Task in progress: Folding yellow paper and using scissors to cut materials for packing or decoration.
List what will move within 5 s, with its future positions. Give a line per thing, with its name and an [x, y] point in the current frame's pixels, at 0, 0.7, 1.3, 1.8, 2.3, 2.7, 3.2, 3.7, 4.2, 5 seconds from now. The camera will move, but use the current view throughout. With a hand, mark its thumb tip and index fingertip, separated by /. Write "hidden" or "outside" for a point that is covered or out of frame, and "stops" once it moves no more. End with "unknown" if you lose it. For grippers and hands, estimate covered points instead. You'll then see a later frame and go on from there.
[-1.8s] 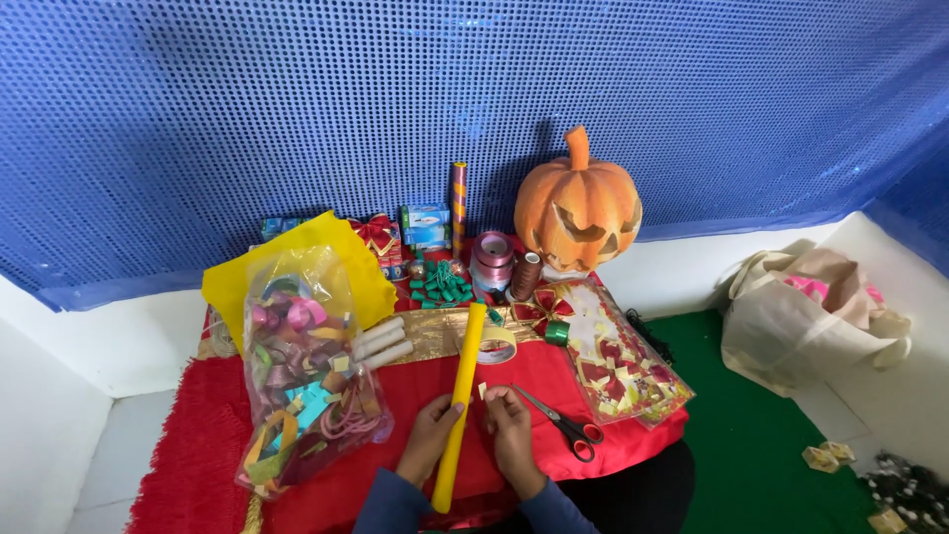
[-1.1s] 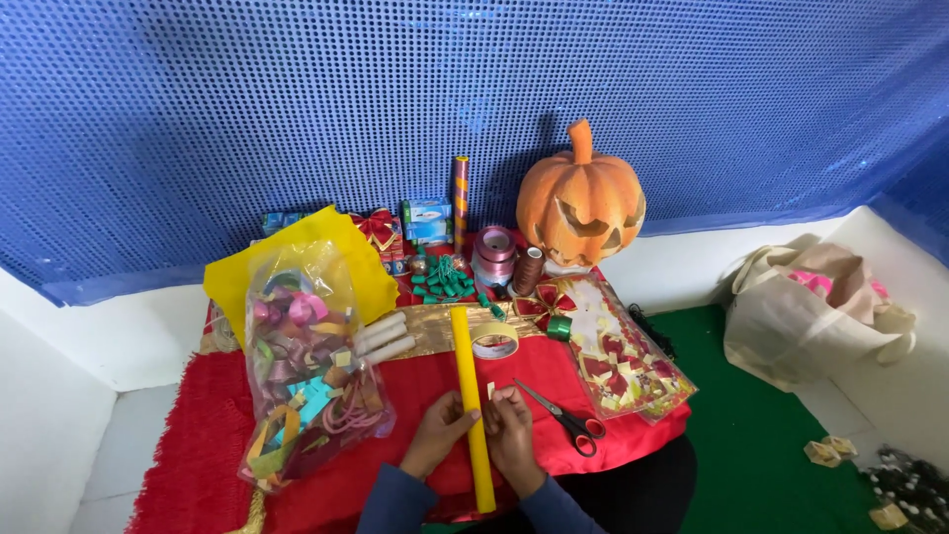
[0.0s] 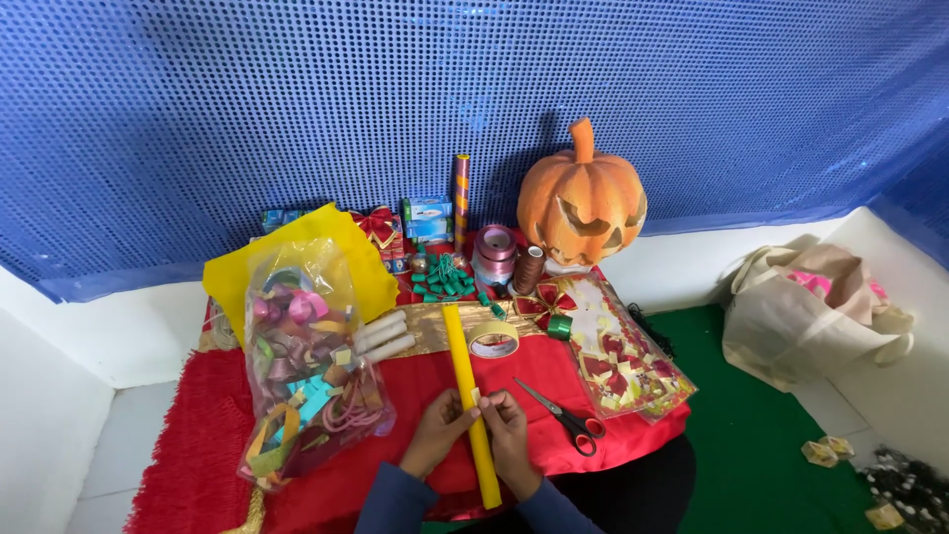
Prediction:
right hand: [482, 401]/[488, 407] [482, 401]/[489, 407] [480, 399]/[487, 405] [478, 396]/[484, 400] [478, 396]/[482, 399] [482, 397]/[483, 399] [475, 403]/[479, 398] [474, 402]/[480, 398] [475, 405]/[476, 390] [475, 404]/[470, 404]

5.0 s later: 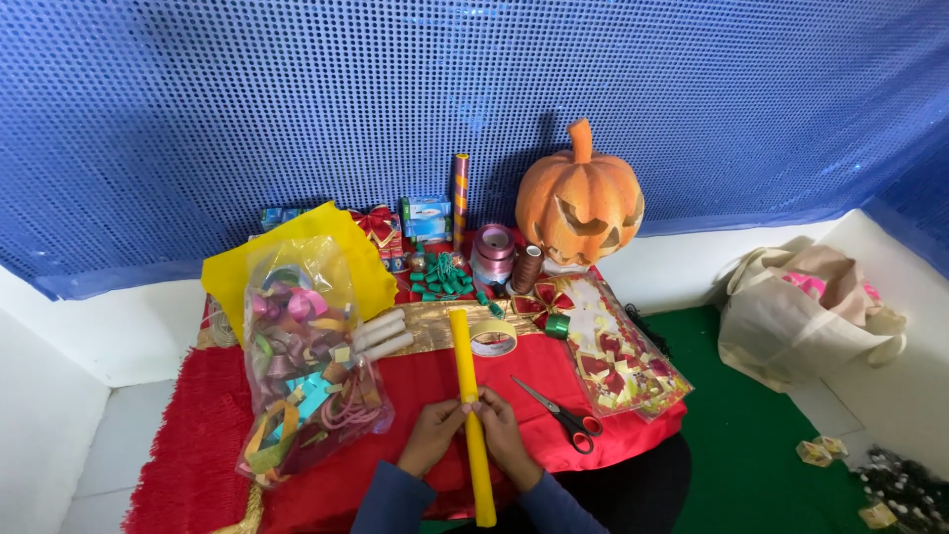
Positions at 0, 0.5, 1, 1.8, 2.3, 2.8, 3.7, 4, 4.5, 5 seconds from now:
rolled yellow paper tube: [472, 411] [473, 410] [476, 412] [475, 411] [472, 412] [469, 409] [471, 407] [472, 407] [468, 406] [455, 401]
left hand: [470, 405]/[473, 419] [473, 407]/[472, 421] [475, 409]/[476, 422] [475, 409]/[479, 419] [471, 404]/[467, 425] [466, 398]/[465, 420] [470, 401]/[475, 412] [475, 409]/[481, 407] [469, 409]/[477, 396] [452, 401]/[467, 390]
right hand: [472, 402]/[467, 402] [477, 397]/[473, 405] [479, 397]/[471, 403] [485, 395]/[464, 397] [476, 398]/[464, 402] [470, 400]/[466, 403] [472, 401]/[467, 397] [476, 398]/[467, 395] [482, 394]/[473, 391] [481, 388]/[475, 377]

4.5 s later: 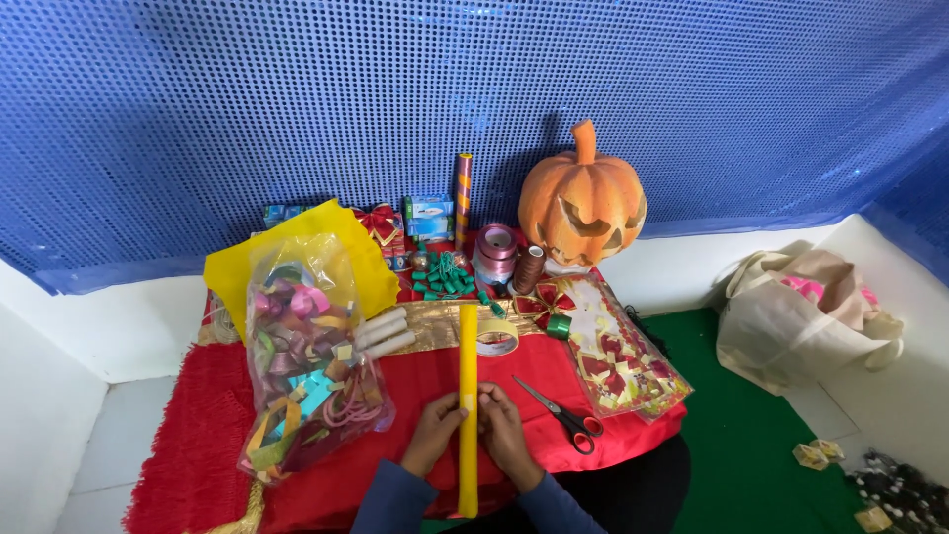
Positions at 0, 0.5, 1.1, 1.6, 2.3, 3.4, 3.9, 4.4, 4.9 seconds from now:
rolled yellow paper tube: [469, 406] [456, 401] [459, 403] [458, 403] [457, 400] [449, 387] [459, 408] stops
roll of masking tape: [497, 338] [497, 338] [507, 339] [555, 349] [550, 369] stops
small piece of masking tape: [467, 400] [453, 394] [454, 397] [454, 396] [454, 392] [446, 388] [459, 408] stops
left hand: [470, 409]/[478, 397] [453, 401]/[468, 391] [455, 406]/[471, 396] [454, 406]/[472, 394] [456, 401]/[470, 389] [453, 393]/[456, 379] [388, 382]/[411, 370] stops
right hand: [483, 394]/[474, 391] [482, 388]/[476, 378] [524, 345]/[526, 329] [573, 353]/[588, 335] [553, 348]/[556, 337] [509, 434]/[507, 406] [523, 445]/[518, 418] [533, 439]/[525, 414] [536, 435]/[525, 414]

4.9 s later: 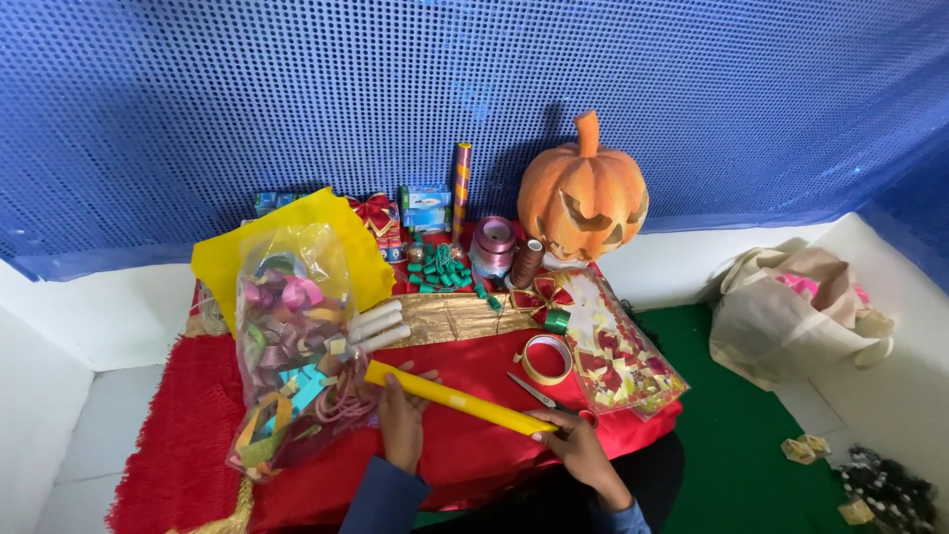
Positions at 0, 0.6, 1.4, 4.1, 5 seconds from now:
rolled yellow paper tube: [458, 400] [459, 404] [463, 402] [471, 406] [486, 456]
left hand: [385, 376]/[412, 365] [391, 377]/[414, 366] [408, 376]/[414, 359] [492, 510]/[473, 481] [505, 452]/[494, 448]
right hand: [533, 433]/[522, 411] [517, 438]/[515, 415] [520, 434]/[518, 414] [535, 425]/[529, 405] [549, 428]/[557, 382]

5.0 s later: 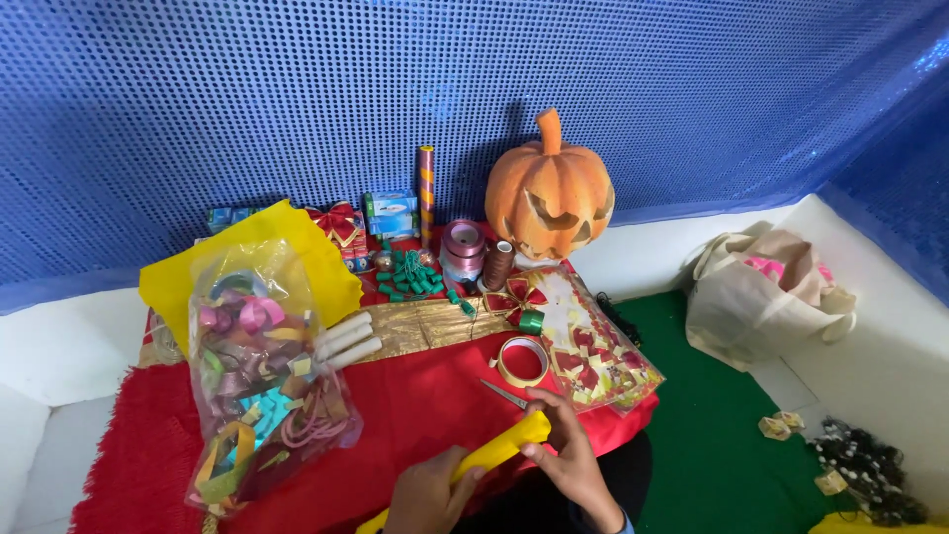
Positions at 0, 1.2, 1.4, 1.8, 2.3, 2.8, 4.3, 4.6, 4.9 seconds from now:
rolled yellow paper tube: [460, 473] [460, 496] [462, 494] [461, 491] [463, 489] [455, 502] [444, 524] stops
left hand: [479, 467]/[469, 463] [480, 476]/[473, 475] [480, 477]/[472, 477] [479, 475]/[468, 478] [480, 476]/[470, 476] [473, 485]/[464, 486] [471, 507]/[458, 502] [469, 510]/[462, 505] [467, 509]/[456, 498]
right hand: [520, 440]/[528, 391] [507, 446]/[520, 436] [507, 447]/[519, 435] [505, 445]/[516, 432] [503, 444]/[513, 430] [496, 452]/[506, 438] [495, 485]/[497, 471] stops

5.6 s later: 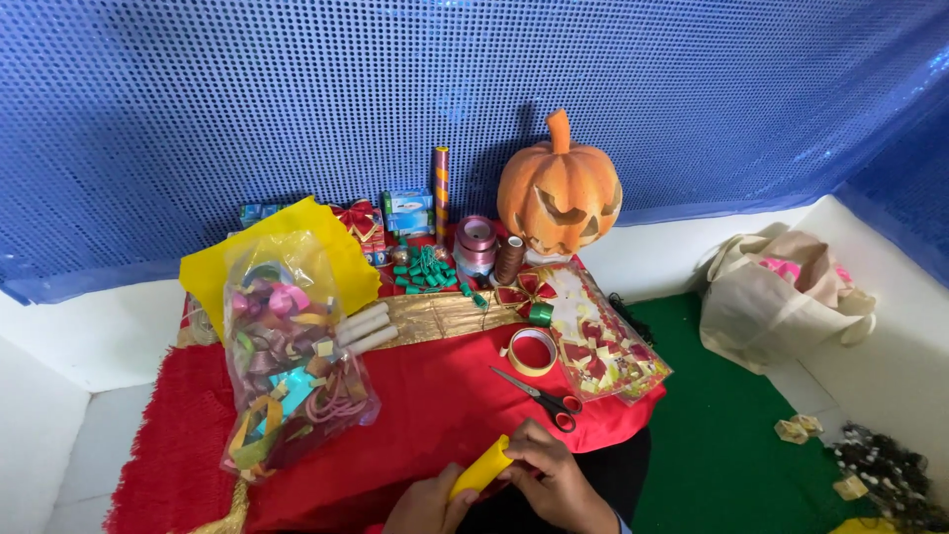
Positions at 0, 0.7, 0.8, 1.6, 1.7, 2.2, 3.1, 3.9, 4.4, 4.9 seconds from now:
rolled yellow paper tube: [448, 498] [447, 505] [447, 506] [452, 502] [452, 503] [454, 506] [459, 481] [453, 452] [465, 466] [467, 472]
left hand: [475, 491]/[463, 484] [488, 497]/[467, 486] [488, 503]/[469, 489] [493, 500]/[478, 481] [494, 504]/[478, 485] [499, 512]/[478, 488] [489, 475]/[483, 448] [476, 443]/[475, 426] [496, 461]/[489, 441] [503, 466]/[495, 449]
right hand: [505, 466]/[503, 450] [522, 461]/[512, 453] [524, 467]/[512, 463] [530, 461]/[521, 455] [530, 465]/[520, 456] [542, 477]/[533, 484] [553, 414]/[555, 414] [534, 464]/[538, 455] [533, 460]/[542, 452] [533, 467]/[552, 447]

